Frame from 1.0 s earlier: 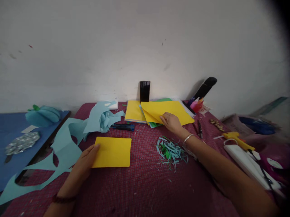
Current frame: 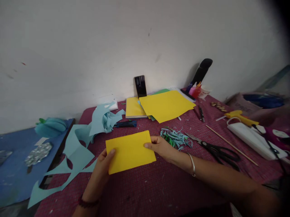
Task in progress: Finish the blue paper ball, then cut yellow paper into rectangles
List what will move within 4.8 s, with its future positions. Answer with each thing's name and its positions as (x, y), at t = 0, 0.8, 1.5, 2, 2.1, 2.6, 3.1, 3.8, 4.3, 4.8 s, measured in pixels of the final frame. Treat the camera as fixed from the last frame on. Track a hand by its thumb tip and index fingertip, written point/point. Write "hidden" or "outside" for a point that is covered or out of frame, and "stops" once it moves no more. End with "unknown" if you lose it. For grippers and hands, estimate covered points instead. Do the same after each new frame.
small yellow paper rectangle: (130, 151) (117, 144) (119, 144) (121, 146) (121, 146) (124, 149) (126, 150) (129, 154) (115, 150) (115, 150)
small yellow paper rectangle: hidden (144, 146) (144, 146) (146, 140) (147, 139) (147, 141) (149, 142) (137, 134) hidden hidden
large yellow paper sheet: (167, 105) (167, 105) (167, 105) (167, 105) (167, 105) (167, 105) (167, 105) (167, 105) (167, 101) (169, 149)
left hand: (120, 150)/(118, 147) (110, 148)/(110, 143) (111, 148)/(111, 144) (112, 147)/(112, 144) (113, 147)/(113, 144) (116, 149)/(116, 147) (117, 149)/(117, 147) (120, 150)/(118, 149) (108, 146)/(97, 138) (151, 170)/(160, 170)
right hand: (144, 146)/(142, 146) (149, 138)/(154, 141) (148, 140)/(146, 139) unknown

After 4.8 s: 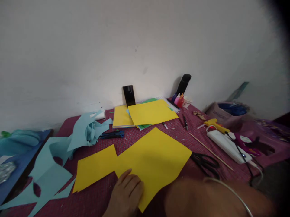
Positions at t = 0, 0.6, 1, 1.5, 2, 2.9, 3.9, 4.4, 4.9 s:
large yellow paper sheet: (153, 163) (153, 167) (153, 167) (108, 202) hidden hidden hidden hidden hidden
large yellow paper sheet: (152, 112) (154, 115) (153, 115) outside outside outside outside outside outside
left hand: (136, 187)/(145, 186) (149, 200)/(146, 200) (147, 201)/(146, 199) outside outside outside outside outside outside
right hand: outside (141, 124)/(143, 124) (148, 117)/(151, 119) outside (173, 202)/(171, 200) outside (170, 166)/(163, 159) outside outside

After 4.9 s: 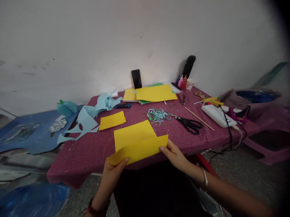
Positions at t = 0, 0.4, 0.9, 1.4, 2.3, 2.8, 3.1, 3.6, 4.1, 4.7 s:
small yellow paper rectangle: (112, 121) (112, 121) (112, 121) (112, 121) (112, 120) (121, 112) (131, 114) (132, 114) (122, 112) (120, 116)
large yellow paper sheet: (137, 143) (136, 143) (129, 157) (122, 149) (123, 151) (120, 146) (123, 146) (122, 145) (124, 149) (126, 146)
left hand: (128, 158)/(126, 152) (117, 162)/(116, 154) (124, 190)/(130, 179) (94, 170)/(100, 166) (95, 166)/(98, 164) (92, 160)/(95, 157) (93, 159)/(97, 155) (94, 159)/(98, 154) (96, 165)/(99, 160) (96, 168)/(99, 164)
right hand: (160, 147)/(155, 141) (157, 155)/(154, 155) (146, 165)/(141, 167) (157, 132)/(150, 131) (125, 120)/(123, 122) (136, 112)/(132, 111) (144, 115)/(140, 114) (145, 114)/(142, 114) (136, 113)/(132, 111) (161, 150)/(152, 137)

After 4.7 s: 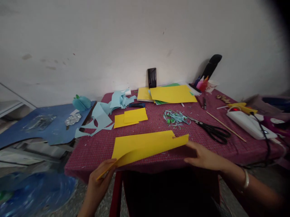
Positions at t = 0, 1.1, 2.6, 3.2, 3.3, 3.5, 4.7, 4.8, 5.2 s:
left hand: (113, 169)/(116, 165) (118, 152)/(114, 145) (117, 152)/(117, 153) (117, 152)/(117, 154) (117, 151)/(117, 154) (117, 151)/(116, 154) (152, 145)/(151, 142) (157, 143)/(152, 141) (157, 138)/(152, 132)
right hand: (184, 158)/(173, 142) (172, 142)/(172, 131) (174, 137)/(174, 131) (174, 136)/(173, 131) (174, 136)/(173, 132) (174, 136)/(173, 132) (174, 135)/(172, 135) (174, 135)/(172, 135) (176, 140)/(172, 134)

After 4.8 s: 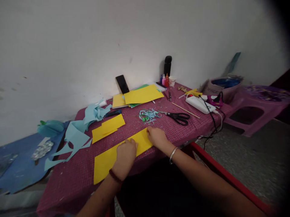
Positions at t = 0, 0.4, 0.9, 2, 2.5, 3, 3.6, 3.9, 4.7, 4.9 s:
large yellow paper sheet: (122, 152) (125, 150) (125, 149) (108, 147) (113, 132) (109, 137) (99, 141) (99, 142) (113, 144) (113, 145)
black-handled scissors: (176, 117) (176, 117) (176, 117) (183, 117) (175, 132) (164, 153) (165, 157) (163, 159) stops
left hand: (135, 143)/(132, 143) (136, 139)/(131, 135) (138, 140)/(133, 141) (111, 146)/(109, 142) (106, 132)/(110, 125) (100, 138)/(103, 132) (94, 140)/(93, 134) (94, 141)/(94, 134) (108, 139)/(106, 134) (108, 139)/(106, 135)
right hand: (149, 131)/(149, 131) (150, 135)/(147, 130) (151, 136)/(147, 130) (171, 113)/(165, 112) unknown

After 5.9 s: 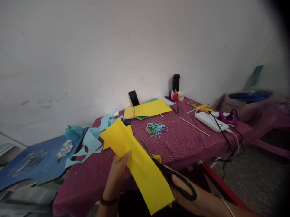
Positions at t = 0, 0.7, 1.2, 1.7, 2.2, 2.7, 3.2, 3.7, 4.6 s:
large yellow paper sheet: (137, 162) (146, 163) (145, 163) (148, 161) (152, 162) (156, 163) (159, 164) (142, 151) (117, 147)
black-handled scissors: (166, 171) (169, 166) (167, 167) (170, 161) (169, 157) (171, 155) (174, 153) (180, 132) (186, 136)
left hand: (132, 151)/(132, 148) (140, 154)/(140, 151) (140, 155)/(140, 152) (147, 158)/(147, 151) (152, 161)/(152, 152) (158, 166)/(157, 155) (160, 166)/(161, 159) (143, 157)/(143, 156) (114, 147)/(112, 142)
right hand: (172, 178)/(155, 171) (176, 173)/(157, 161) (173, 175)/(155, 166) (175, 166)/(157, 157) (175, 164)/(160, 154) (175, 160)/(162, 153) (175, 154)/(169, 154) (183, 137)/(180, 134) (161, 163)/(149, 146)

